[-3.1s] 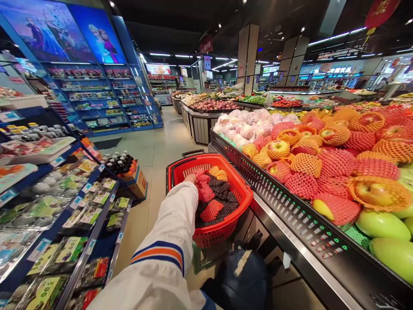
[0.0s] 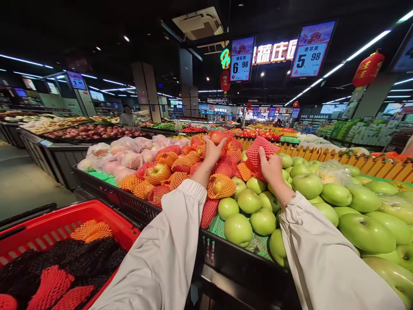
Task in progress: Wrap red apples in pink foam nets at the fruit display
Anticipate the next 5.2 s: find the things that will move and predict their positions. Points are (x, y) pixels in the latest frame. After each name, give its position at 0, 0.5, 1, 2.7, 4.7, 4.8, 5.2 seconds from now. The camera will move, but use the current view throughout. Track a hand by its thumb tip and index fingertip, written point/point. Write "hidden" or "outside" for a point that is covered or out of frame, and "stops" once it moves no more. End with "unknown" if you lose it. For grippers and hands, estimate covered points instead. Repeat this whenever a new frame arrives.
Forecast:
red apple: (218, 138) (237, 139) (242, 142) (244, 151) (247, 148) (249, 151) (249, 154)
pink foam net: (259, 155) (249, 153) (253, 154) (257, 156) (248, 148) (249, 150) (248, 164)
left hand: (224, 140)/(213, 136) (238, 135)/(233, 135) (242, 135)/(244, 137) (253, 147)/(252, 152) (239, 133)/(245, 141) unknown
right hand: (258, 148)/(264, 164) (248, 164)/(250, 164) (248, 164)/(249, 162) (247, 164)/(245, 160) (247, 158)/(262, 138) (246, 162)/(260, 137) (244, 168)/(256, 143)

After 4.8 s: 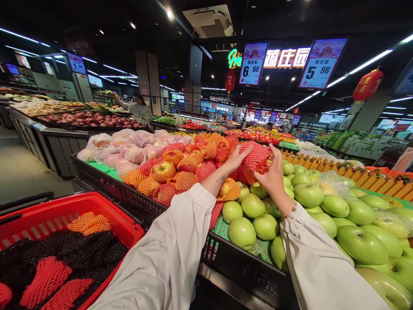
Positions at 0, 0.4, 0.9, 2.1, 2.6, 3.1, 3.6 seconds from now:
pink foam net: (256, 157) (254, 170) (257, 171) (259, 165) (255, 168) (256, 172) (260, 169)
right hand: (253, 168)/(268, 145) (249, 173)/(263, 150) (268, 159)/(264, 162) (253, 165)/(271, 146) (252, 165)/(265, 150) (255, 160)/(265, 153) (267, 159)/(265, 159)

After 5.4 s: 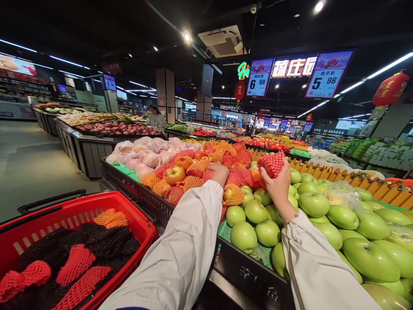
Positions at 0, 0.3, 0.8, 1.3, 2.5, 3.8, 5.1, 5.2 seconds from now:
red apple: (270, 166) (268, 168) (250, 184) (247, 187) stops
pink foam net: (272, 164) (268, 167) (248, 181) (248, 185) stops
red apple: hidden hidden (233, 139) (222, 142) (251, 157) (245, 158) (257, 167) (258, 167)
pink foam net: hidden hidden (278, 177) (269, 183) (268, 167) (261, 162) (259, 166) (260, 166)
left hand: (228, 165)/(222, 162) (224, 163)/(221, 159) (235, 145)/(230, 134) (215, 137)/(213, 138) (258, 158)/(248, 153) (256, 155)/(253, 155) (256, 152)/(261, 158) (256, 151)/(262, 157)
right hand: (261, 168)/(279, 157) (257, 171)/(278, 158) (244, 187)/(251, 180) (273, 175)/(274, 178) (271, 169)/(261, 170) (264, 173)/(258, 172) (257, 176)/(261, 165) (257, 176)/(262, 164)

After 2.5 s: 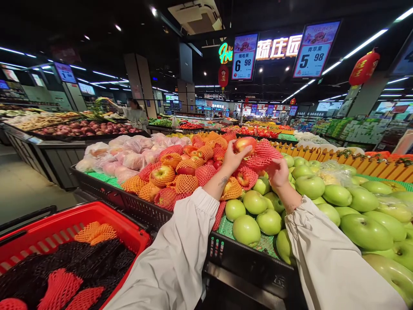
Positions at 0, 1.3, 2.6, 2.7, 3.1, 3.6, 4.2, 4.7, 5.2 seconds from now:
red apple: (245, 146) (239, 148) (252, 156) (253, 156) (249, 154) (259, 154) (264, 156) (263, 154) (268, 163)
pink foam net: (263, 155) (256, 151) (254, 155) (255, 155) (250, 152) (259, 154) (263, 155) (262, 153) (267, 165)
left hand: (252, 147)/(241, 142) (250, 143)/(247, 144) (250, 140)/(256, 146) (250, 139)/(256, 145) (244, 139)/(248, 143) (258, 151)/(254, 145) (263, 156)/(248, 147) (254, 149)/(247, 151) unknown
right hand: (267, 157)/(256, 159) (260, 162)/(253, 162) (253, 165)/(256, 153) (253, 165)/(257, 153) (261, 157)/(270, 145) (251, 163)/(272, 137) (251, 163)/(277, 141) (254, 160)/(272, 144) (268, 169)/(270, 155)

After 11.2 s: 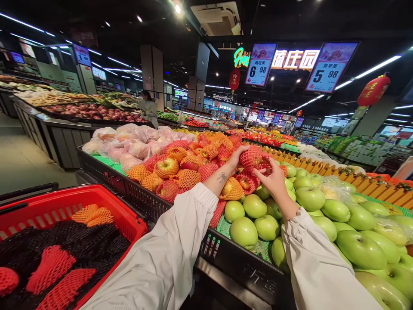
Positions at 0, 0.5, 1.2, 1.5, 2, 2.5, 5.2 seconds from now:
red apple: (253, 159) (254, 159) (269, 159) (274, 157) (265, 164) (283, 161) hidden
pink foam net: (254, 158) (257, 159) (274, 161) (274, 167) (265, 162) (284, 160) hidden
left hand: (251, 145)/(252, 150) (248, 142)/(254, 148) (261, 152)/(260, 155) (268, 162)/(258, 160) (264, 150)/(253, 151) (261, 155)/(257, 154) (249, 163)/(251, 170)
right hand: (253, 170)/(260, 159) (255, 168)/(275, 149) (258, 163)/(276, 155) (273, 158)/(274, 155) (258, 164)/(267, 153) (269, 161)/(297, 160) unknown

